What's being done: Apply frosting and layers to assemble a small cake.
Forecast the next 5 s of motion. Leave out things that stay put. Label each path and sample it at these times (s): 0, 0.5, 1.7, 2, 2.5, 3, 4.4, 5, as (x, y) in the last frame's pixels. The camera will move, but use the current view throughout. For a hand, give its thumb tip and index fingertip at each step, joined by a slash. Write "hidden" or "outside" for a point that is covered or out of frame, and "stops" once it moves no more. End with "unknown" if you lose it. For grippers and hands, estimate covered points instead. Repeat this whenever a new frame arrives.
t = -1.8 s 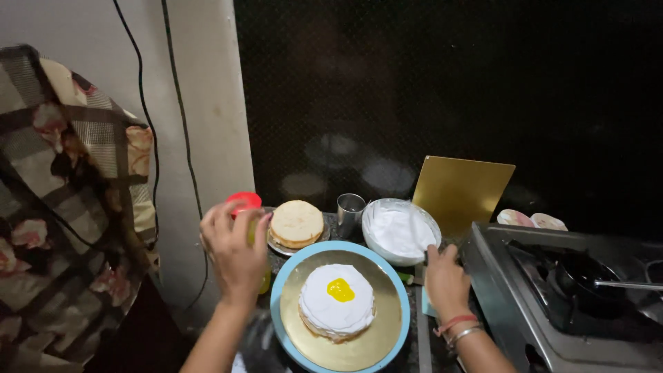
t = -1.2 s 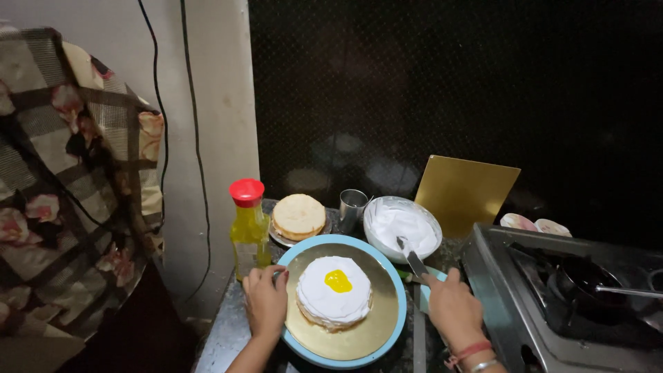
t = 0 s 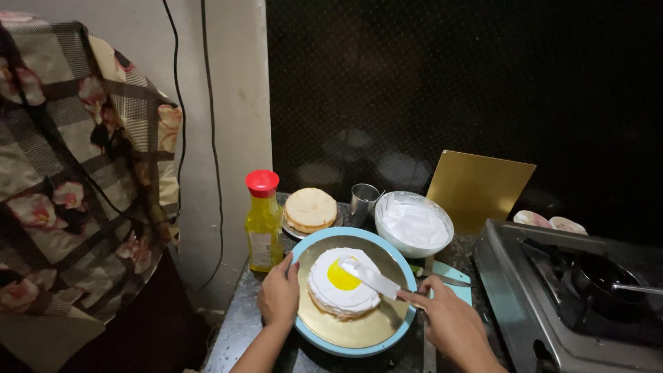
metal icing spatula with black handle: (397, 292) (392, 286) (376, 302) (381, 306) (373, 305) (383, 296) (399, 309) (397, 306)
cake layer with white frosting and yellow glaze: (345, 281) (345, 280) (347, 279) (349, 276) (352, 279) (354, 282) (356, 280) (359, 278)
left hand: (294, 264)/(290, 254) (289, 265)/(281, 257) (297, 290)/(291, 270) (306, 298)/(289, 268) (326, 326)/(296, 271) (341, 333)/(299, 286) (326, 337)/(309, 301) (321, 333)/(306, 297)
right hand: (432, 322)/(396, 297) (428, 315)/(392, 289) (400, 330)/(377, 302) (406, 338)/(382, 305) (396, 333)/(376, 306) (401, 321)/(383, 299) (430, 344)/(407, 308) (441, 334)/(404, 305)

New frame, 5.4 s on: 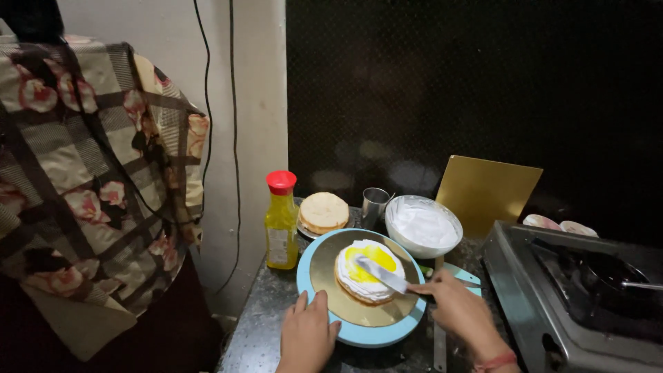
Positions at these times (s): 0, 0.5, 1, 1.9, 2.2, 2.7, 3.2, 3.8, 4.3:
metal icing spatula with black handle: (405, 287) (394, 281) (407, 280) (395, 274) (399, 289) (392, 283) (389, 279) (408, 291) (408, 306)
round gold cake board: (365, 279) (363, 277) (361, 278) (360, 279) (360, 283) (361, 286) (362, 286) (366, 286) (368, 292)
cake layer with white frosting and yellow glaze: (370, 270) (368, 267) (365, 267) (362, 267) (362, 269) (362, 272) (360, 271) (360, 274) (363, 283)
left hand: (338, 325)/(324, 294) (342, 321)/(332, 305) (332, 314)/(325, 305) (332, 314)/(324, 304) (322, 302)/(317, 297) (317, 297)/(311, 287) (318, 296)/(311, 288) (312, 298)/(309, 290) (315, 302)/(312, 287)
right hand: (441, 306)/(408, 285) (425, 298)/(398, 281) (426, 302)/(408, 281) (430, 297)/(398, 276) (432, 307)/(402, 288) (413, 307)/(393, 285) (411, 304)/(392, 283) (427, 316)/(408, 292) (436, 333)/(409, 306)

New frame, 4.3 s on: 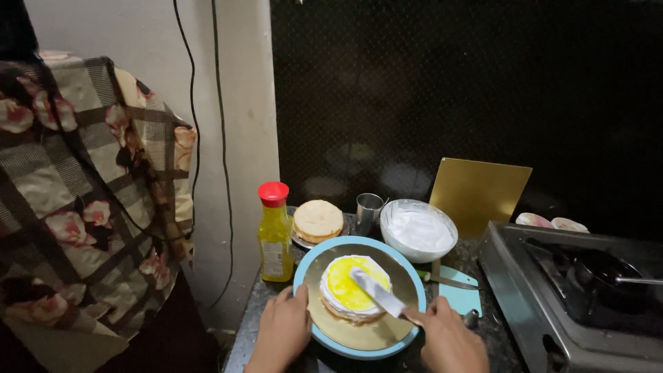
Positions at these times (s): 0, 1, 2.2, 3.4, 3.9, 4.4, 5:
metal icing spatula with black handle: (401, 309) (386, 297) (415, 298) (401, 301) (386, 303) (399, 296) (399, 278)
cake layer with white frosting and yellow glaze: (355, 287) (362, 283) (367, 277) (360, 273) (354, 274) stops
left hand: (307, 309)/(304, 294) (309, 308)/(307, 294) (328, 330)/(314, 295) (330, 320)/(311, 283) (326, 339)/(310, 302) (321, 323)/(305, 285) (331, 335)/(303, 271)
right hand: (430, 335)/(402, 308) (414, 331)/(390, 302) (450, 326)/(420, 297) (439, 332)/(407, 305) (427, 341)/(390, 308) (412, 324)/(398, 301) (417, 300)/(400, 278)

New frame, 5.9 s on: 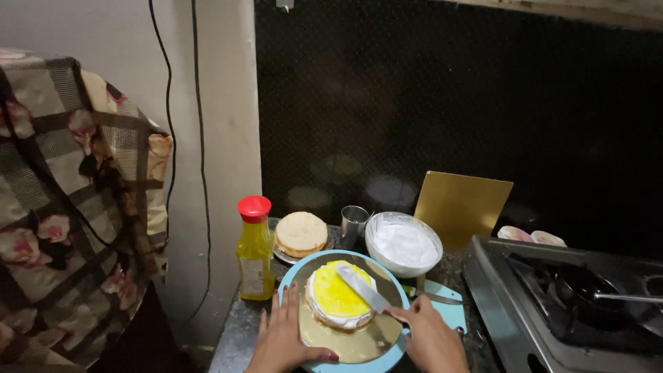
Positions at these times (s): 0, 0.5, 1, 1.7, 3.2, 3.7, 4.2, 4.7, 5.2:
metal icing spatula with black handle: (385, 306) (388, 299) (406, 322) (394, 331) (420, 285) (402, 307) (386, 307) (372, 312) (374, 312)
right hand: (416, 340)/(384, 312) (415, 325)/(389, 300) (457, 346)/(410, 327) (431, 358)/(399, 335) (424, 316)/(420, 297) (398, 327)/(396, 309) (403, 335)/(386, 304) (404, 336)/(380, 313) (414, 343)/(376, 316)

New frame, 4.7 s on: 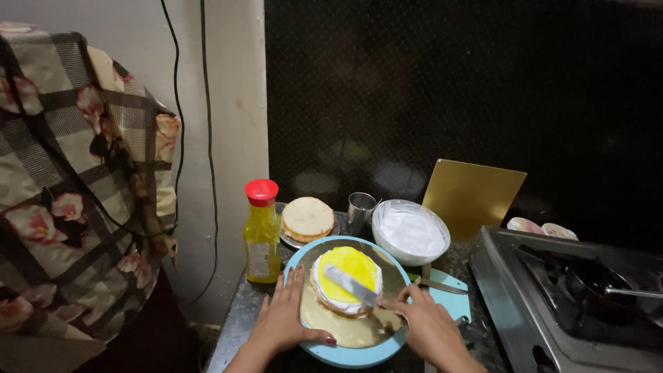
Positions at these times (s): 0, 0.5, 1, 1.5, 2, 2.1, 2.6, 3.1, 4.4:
metal icing spatula with black handle: (375, 299) (378, 298) (426, 248) (413, 229) (416, 226) (415, 224) (408, 221) stops
cake layer with white frosting and yellow glaze: (346, 280) (346, 280) (345, 284) (342, 293) stops
left hand: (332, 344)/(297, 266) (332, 344)/(298, 266) (331, 347)/(298, 269) (333, 290)/(303, 242) (313, 198)/(303, 207) (310, 199)/(298, 208) (296, 200)/(275, 204) (286, 203)/(261, 208) (281, 189)/(278, 195)
right hand: (408, 323)/(383, 300) (417, 330)/(380, 303) (420, 258)/(417, 243) (408, 238)/(411, 241) (410, 237)/(415, 235) (409, 236)/(417, 230) (321, 215)/(321, 220) (311, 218)/(316, 223) (307, 209)/(302, 206)

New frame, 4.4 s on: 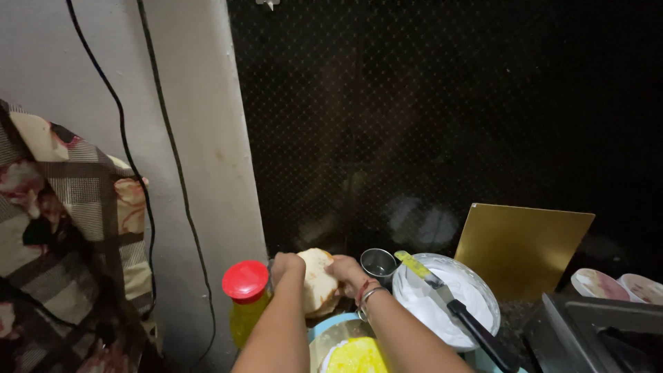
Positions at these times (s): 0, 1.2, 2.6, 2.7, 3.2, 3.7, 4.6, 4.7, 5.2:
plain round sponge cake layer: (316, 279) (379, 350) (383, 368) (384, 368) (385, 363) outside stops
left hand: (291, 251)/(288, 256) (347, 313)/(346, 308) (331, 324)/(353, 311) (330, 324)/(352, 311) (292, 309)/(323, 295) (293, 329)/(316, 314) (291, 329)/(317, 314) (291, 329)/(317, 313) (309, 334)/(331, 322)
right hand: (324, 268)/(318, 263) (399, 332)/(395, 330) (420, 331)/(396, 315) (422, 332)/(398, 315) (448, 341)/(422, 321) (330, 349)/(332, 338) (328, 367)/(327, 350) outside/(334, 347) (417, 334)/(410, 319)

